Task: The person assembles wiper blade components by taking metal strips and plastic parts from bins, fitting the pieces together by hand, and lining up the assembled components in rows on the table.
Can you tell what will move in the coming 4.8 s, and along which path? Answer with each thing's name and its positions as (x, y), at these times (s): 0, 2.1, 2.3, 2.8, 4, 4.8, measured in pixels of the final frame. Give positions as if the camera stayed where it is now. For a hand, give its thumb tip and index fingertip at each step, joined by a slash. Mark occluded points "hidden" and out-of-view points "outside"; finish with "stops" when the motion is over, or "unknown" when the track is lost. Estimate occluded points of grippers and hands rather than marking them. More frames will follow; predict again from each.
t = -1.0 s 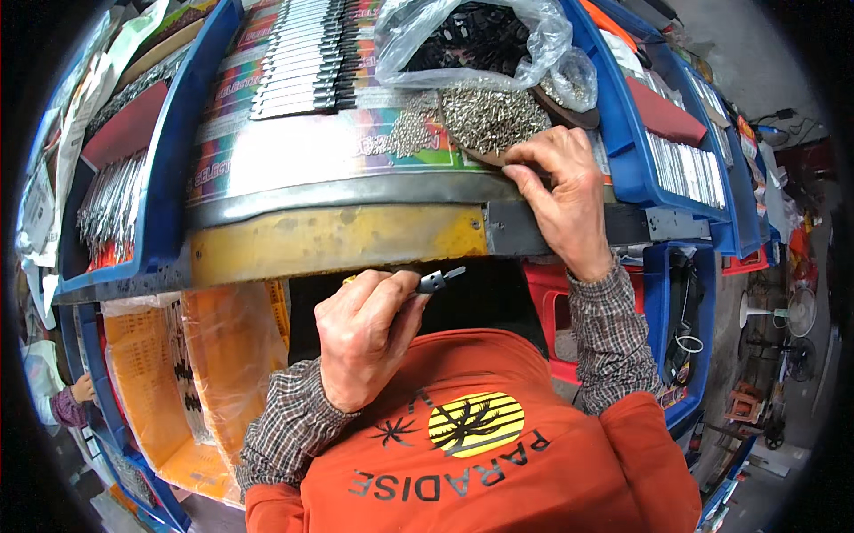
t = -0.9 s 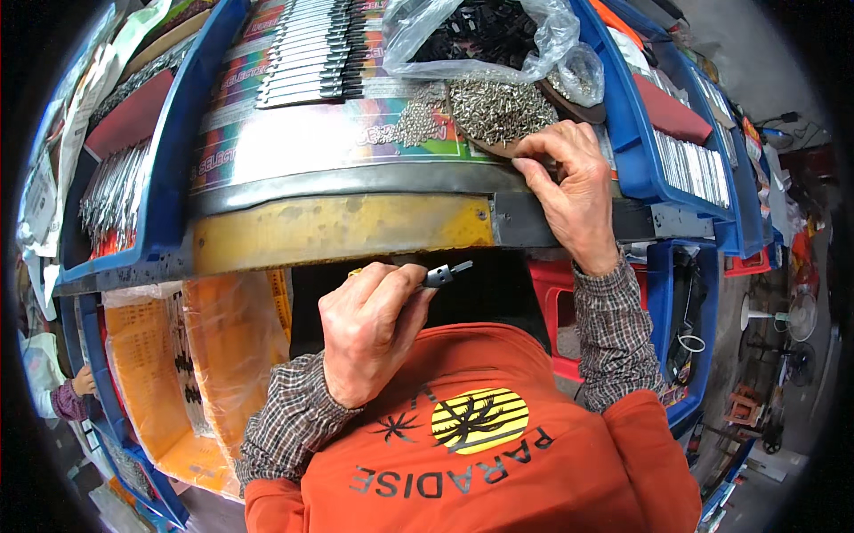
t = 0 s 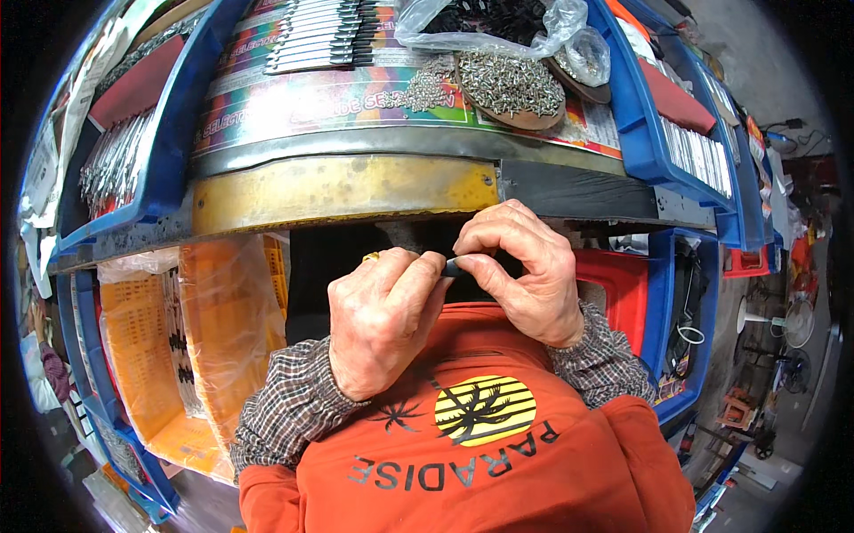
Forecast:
metal strip assembly with black plastic head: (450, 268) (453, 247) (456, 249) (451, 251) (452, 258) (437, 229)
left hand: (436, 279)/(440, 264) (438, 258)/(444, 239) (437, 262)/(443, 245) unknown
right hand: (462, 261)/(469, 250) (455, 238)/(446, 245) (471, 232)/(454, 248) (455, 241)/(445, 250) (455, 247)/(448, 255) (517, 138)/(524, 113)

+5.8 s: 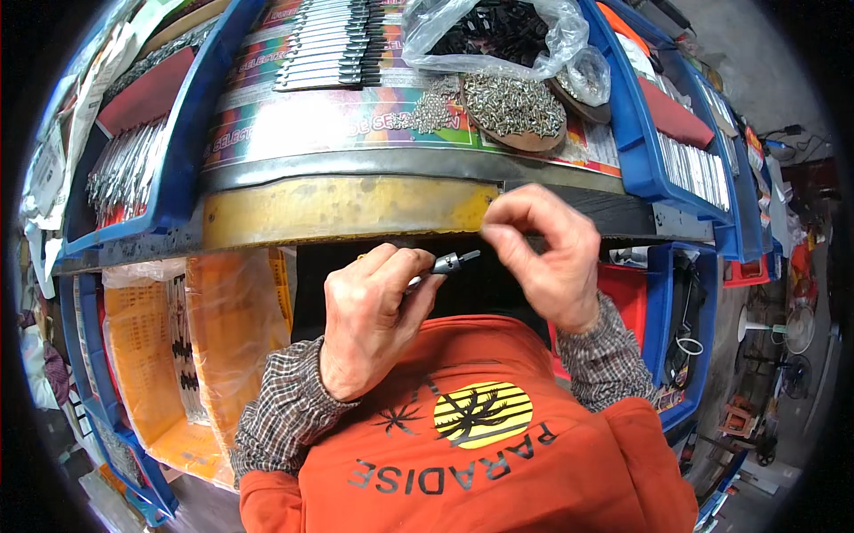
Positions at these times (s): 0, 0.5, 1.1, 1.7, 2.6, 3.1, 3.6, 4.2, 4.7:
metal strip assembly with black plastic head: (443, 265) (452, 273) (451, 268) (451, 266) (455, 275) (452, 271) (360, 134) outside outside
left hand: (433, 278)/(426, 266) (440, 283)/(436, 272) (441, 283)/(439, 269) (440, 278)/(439, 269) (439, 289)/(441, 275) (439, 282)/(441, 270) (356, 141)/(352, 120) (331, 4)/outside outside
right hand: (491, 226)/(495, 215) (467, 271)/(475, 261) (462, 275)/(469, 261) (463, 272)/(470, 256) (473, 264)/(457, 259) (460, 264)/(452, 254) (505, 203)/(504, 183) (497, 228)/(498, 209) (494, 247)/(496, 220)

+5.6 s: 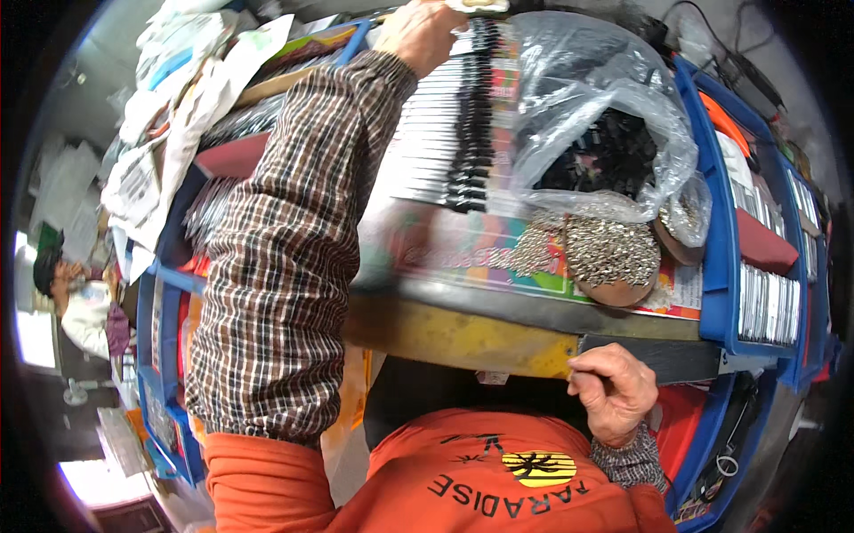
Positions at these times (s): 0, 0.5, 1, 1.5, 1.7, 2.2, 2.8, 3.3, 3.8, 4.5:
silver metal strip with pointed end: hidden hidden hidden hidden hidden hidden hidden (303, 238) (472, 394) (509, 400)
silver metal strip: hidden hidden hidden hidden hidden hidden hidden (770, 276) (670, 388) (525, 410)
left hand: (452, 37)/(461, 27) (262, 162)/(263, 158) (250, 203)/(249, 195) (244, 202)/(241, 195) (226, 196)/(226, 184) (221, 186)/(219, 183) (206, 196)/(209, 184) (293, 251)/(296, 233) (480, 378)/(485, 360) (514, 407)/(516, 393)
right hand: (572, 372)/(574, 361) (583, 351)/(581, 342) (588, 336)/(584, 332) (596, 356)/(591, 352) (648, 358)/(649, 347) (769, 272)/(768, 263) (758, 265)/(760, 253) (761, 289)/(765, 284) (660, 386)/(668, 379) (514, 419)/(521, 376)

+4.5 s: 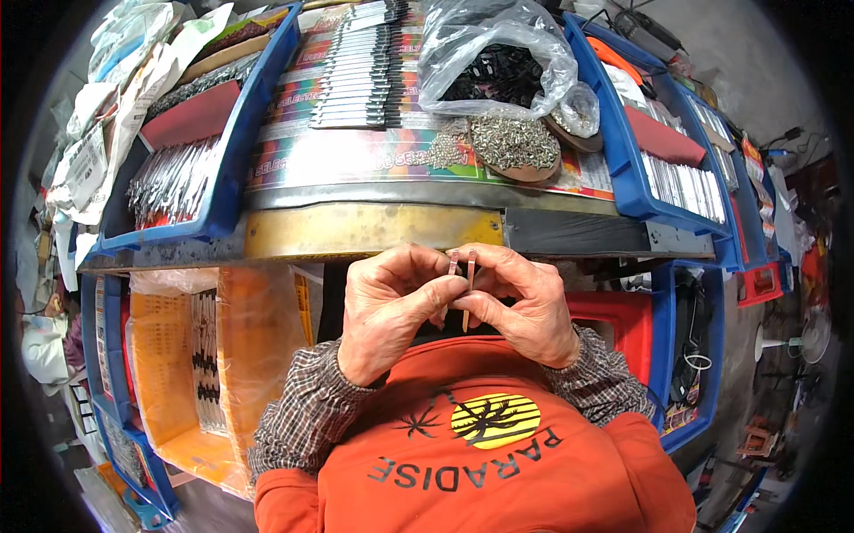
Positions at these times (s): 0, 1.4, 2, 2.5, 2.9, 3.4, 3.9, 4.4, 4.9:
silver metal strip with pointed end: (450, 277) (462, 284) (459, 281) (458, 222) (449, 118) (457, 232) (471, 204) (438, 223) (427, 224)
silver metal strip: (468, 289) (471, 287) (468, 285) (470, 221) (461, 118) (462, 235) (477, 205) (442, 228) (431, 229)
left hand: (456, 282)/(454, 270) (459, 280)/(466, 274) (457, 275)/(467, 274) (460, 208)/(468, 209) (452, 99)/(461, 102) (467, 213)/(468, 215) (469, 226)/(463, 209) (440, 230)/(440, 218) (426, 235)/(428, 219)
right hand: (460, 302)/(454, 254) (454, 305)/(456, 254) (451, 304)/(451, 245) (450, 239)/(450, 174) (435, 140)/(438, 73) (481, 196)/(468, 182) (479, 204)/(479, 193) (517, 97)/(516, 94) (507, 97)/(504, 90)

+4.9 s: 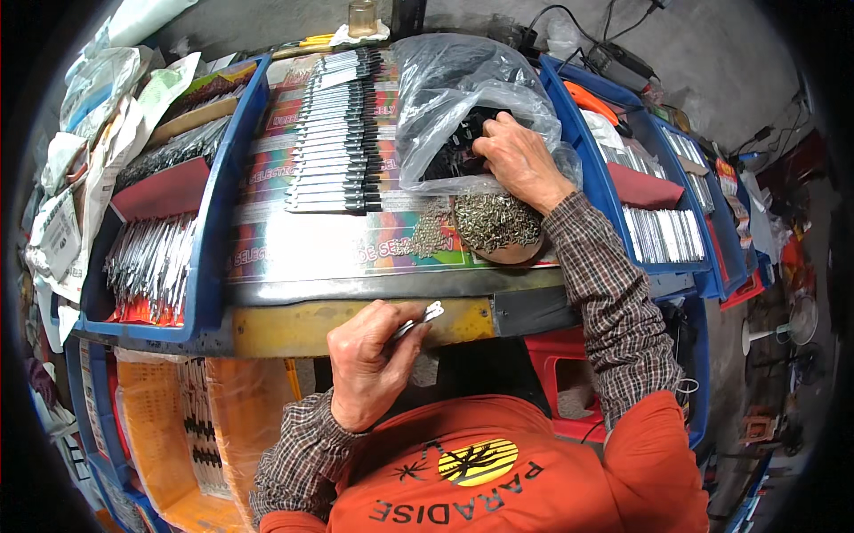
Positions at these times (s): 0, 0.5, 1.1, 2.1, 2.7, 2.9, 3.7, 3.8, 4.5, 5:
silver metal strip with pointed end: (418, 317) (422, 330) (450, 369) (444, 389) hidden hidden hidden hidden hidden hidden
silver metal strip: (422, 321) (426, 334) (452, 374) (447, 392) hidden hidden hidden hidden hidden hidden
black plastic head piece: hidden (499, 173) (497, 338) (473, 372) (469, 391) (470, 400) (472, 403) (472, 403) (472, 389) (463, 357)
left hand: (418, 327)/(418, 313) (422, 338)/(421, 327) (452, 374)/(455, 363) (449, 392)/(453, 379) (452, 406)/(452, 394) (454, 413)/(452, 401) (456, 415)/(456, 404) (456, 413)/(457, 403) (454, 399)/(456, 388) (444, 371)/(445, 360)
right hand: (487, 159)/(483, 151) (503, 189)/(499, 166) (497, 348)/(491, 325) (478, 375)/(464, 364) (471, 397)/(464, 384) (472, 405)/(464, 393) (472, 407)/(466, 399) (472, 406)/(466, 397) (472, 395)/(466, 381) (529, 286)/(535, 266)

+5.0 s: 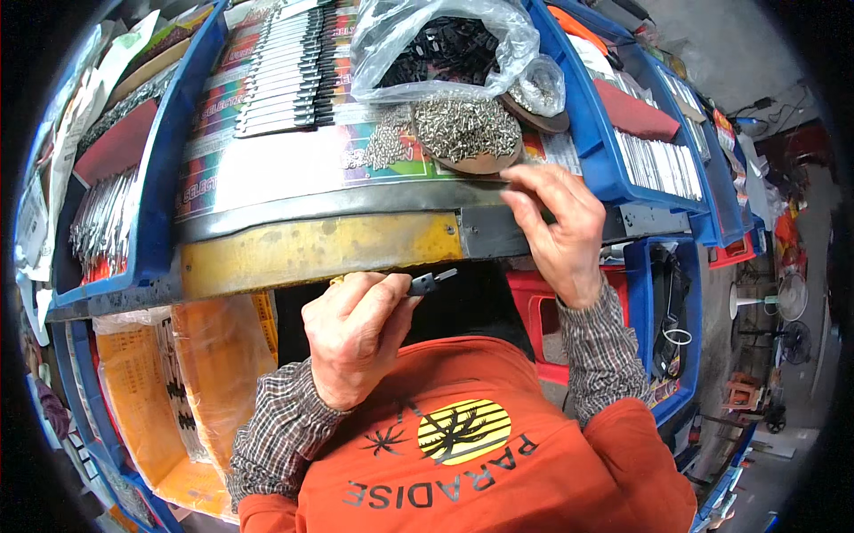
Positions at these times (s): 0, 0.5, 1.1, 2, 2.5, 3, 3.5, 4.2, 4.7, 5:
black plastic head piece: (427, 282) (413, 278) (424, 285) (430, 306) (428, 306) (424, 306) (429, 307) (409, 273) (409, 277) (417, 283)
left hand: (406, 300)/(405, 285) (391, 299)/(389, 282) (406, 300)/(399, 289) (416, 321)/(410, 307) (419, 320)/(413, 309) (415, 318)/(412, 305) (414, 321)/(418, 304) (391, 295)/(388, 273) (394, 295)/(390, 277) (399, 300)/(393, 289)
right hand: (503, 201)/(509, 176) (491, 182)/(501, 152) (491, 176)/(495, 167) (442, 291)/(448, 280) (434, 297)/(440, 288) (434, 303)/(439, 291) (436, 294)/(434, 291) (478, 182)/(483, 150) (482, 175)/(483, 162) (480, 190)/(484, 180)

